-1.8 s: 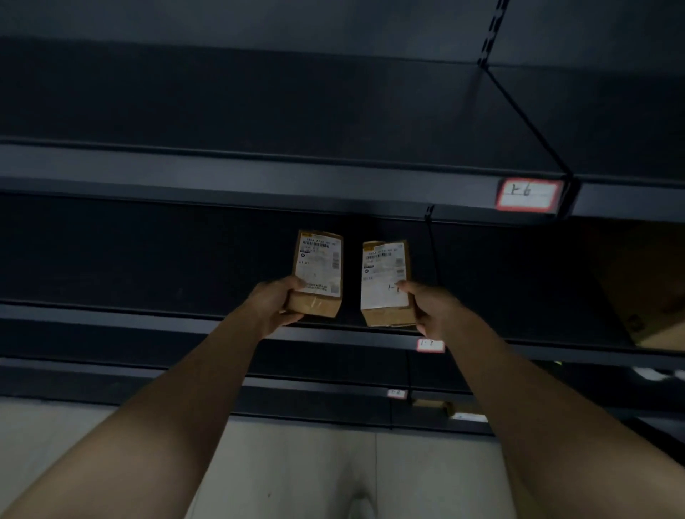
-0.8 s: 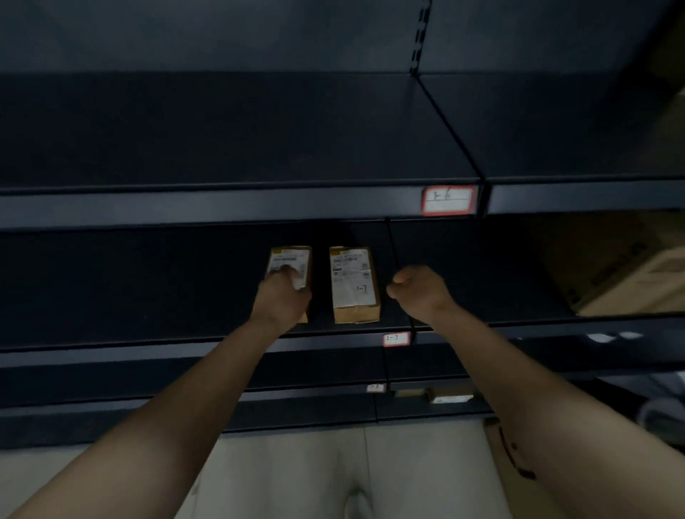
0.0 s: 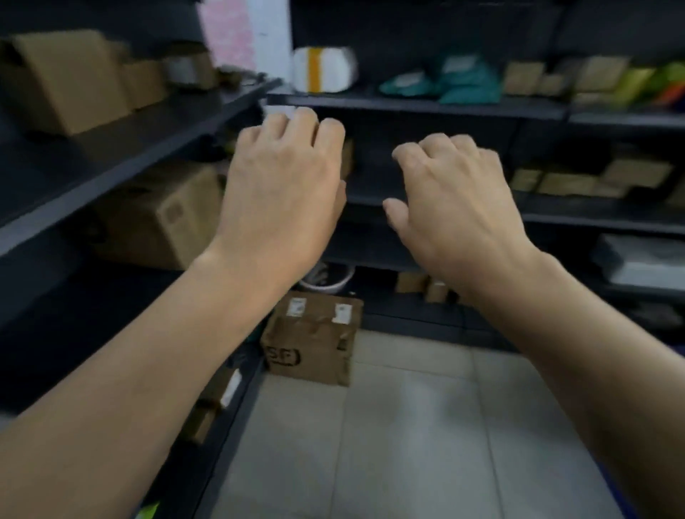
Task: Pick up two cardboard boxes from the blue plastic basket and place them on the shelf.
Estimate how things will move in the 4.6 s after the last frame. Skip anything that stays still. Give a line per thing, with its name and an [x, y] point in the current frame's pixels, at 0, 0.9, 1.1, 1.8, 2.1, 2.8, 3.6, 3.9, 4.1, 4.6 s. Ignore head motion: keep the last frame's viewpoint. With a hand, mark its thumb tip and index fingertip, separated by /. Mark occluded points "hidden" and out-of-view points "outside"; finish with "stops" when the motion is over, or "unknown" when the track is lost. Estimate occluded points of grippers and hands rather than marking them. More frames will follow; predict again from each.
larger taped cardboard box marked 1-8: hidden outside outside outside outside outside outside outside outside [660, 221]
left hand: [334, 175]/[326, 128] outside outside outside outside outside outside outside outside [656, 220]/[645, 222]
right hand: [388, 188]/[400, 152] outside outside outside outside outside outside outside outside outside

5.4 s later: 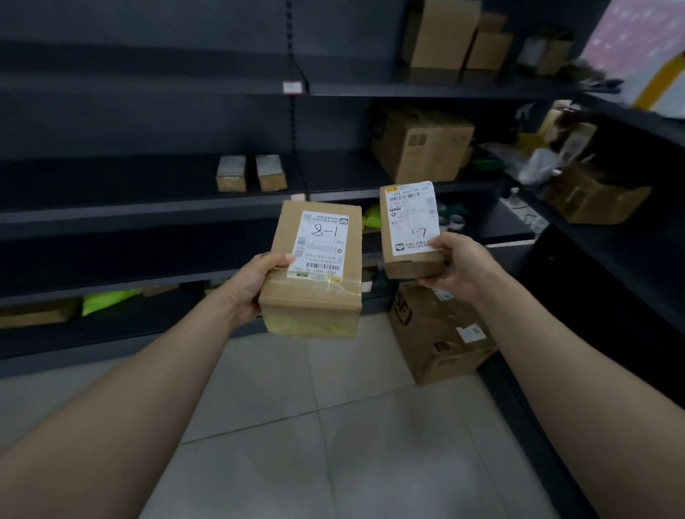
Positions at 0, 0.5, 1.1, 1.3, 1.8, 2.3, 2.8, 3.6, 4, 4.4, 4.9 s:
larger taped cardboard box marked 1-8: [315, 268] [268, 245] [265, 246] [269, 246] [275, 241] [272, 238] [261, 232] stops
small taped cardboard box marked 1-7: [412, 229] [335, 186] [314, 175] [307, 176] [294, 176] [292, 165] [257, 135] [191, 143] [177, 155] [177, 152] [165, 110]
left hand: [295, 258]/[303, 260] [252, 237]/[260, 247] [254, 237]/[259, 244] [258, 238]/[261, 245] [266, 234]/[267, 240] [262, 236]/[262, 238] [249, 223]/[252, 223] [170, 148]/[172, 154] [155, 149]/[160, 146] [156, 143]/[164, 140] [246, 118]/[256, 113]
right hand: [428, 246]/[425, 236] [349, 197]/[350, 195] [328, 185]/[329, 185] [322, 185]/[322, 186] [311, 181]/[309, 181] [310, 170]/[305, 168] [276, 147]/[273, 148] [201, 153]/[202, 158] [187, 165]/[192, 172] [196, 167]/[205, 174] [276, 127]/[282, 122]

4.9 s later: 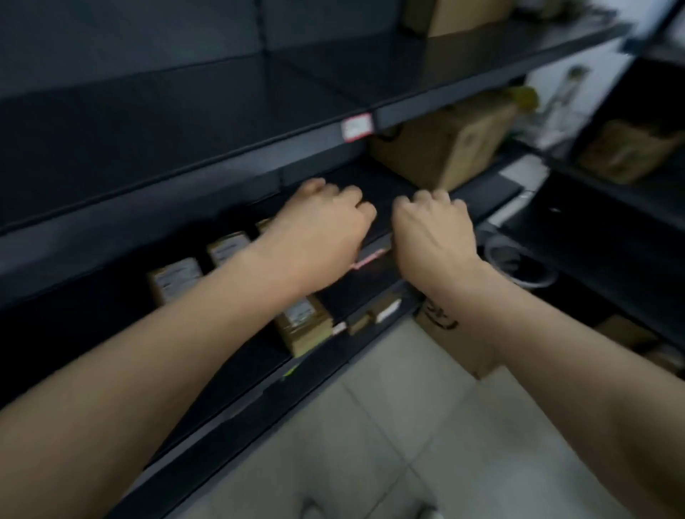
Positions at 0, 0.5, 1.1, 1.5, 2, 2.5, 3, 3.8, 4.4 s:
left hand: [361, 236]/[364, 216] outside unknown
right hand: [404, 227]/[401, 213] outside unknown

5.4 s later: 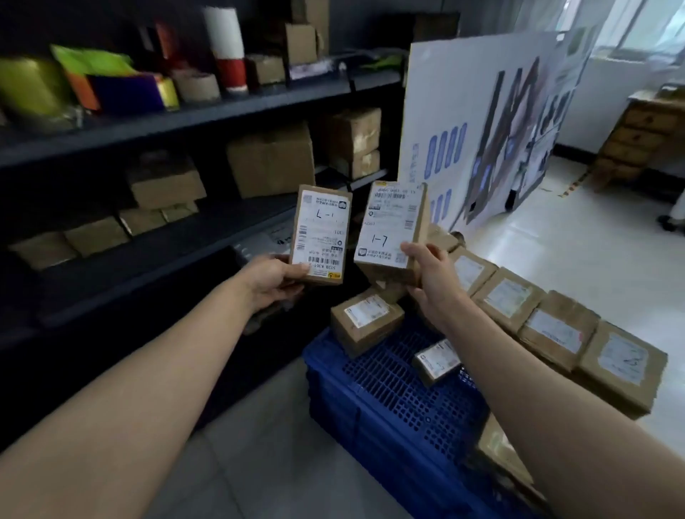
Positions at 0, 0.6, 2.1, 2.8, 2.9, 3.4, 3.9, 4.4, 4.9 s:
small cardboard box with upside-down label: [321, 234] outside hidden hidden hidden hidden hidden hidden hidden
tall small cardboard box marked 1-7: [391, 230] outside hidden hidden hidden hidden hidden hidden hidden
left hand: [309, 271]/[312, 261] outside unknown
right hand: [399, 246]/[412, 245] [11, 332]/[41, 307] unknown

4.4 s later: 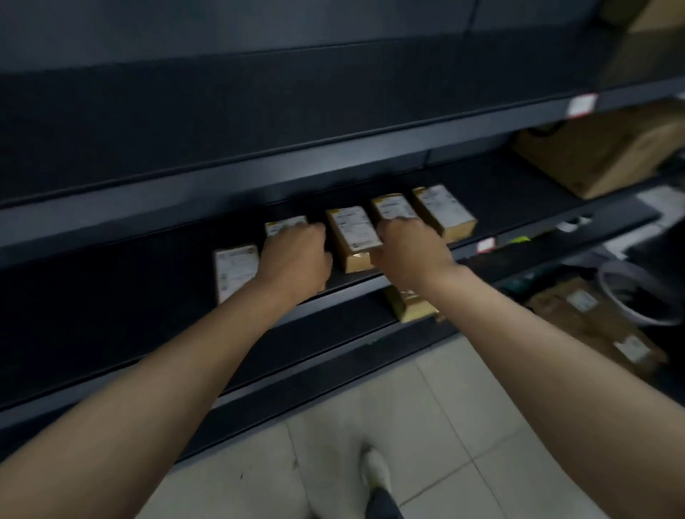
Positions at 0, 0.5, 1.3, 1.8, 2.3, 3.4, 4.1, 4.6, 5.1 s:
left hand: [324, 249]/[317, 243] outside unknown
right hand: [376, 242]/[380, 235] outside unknown

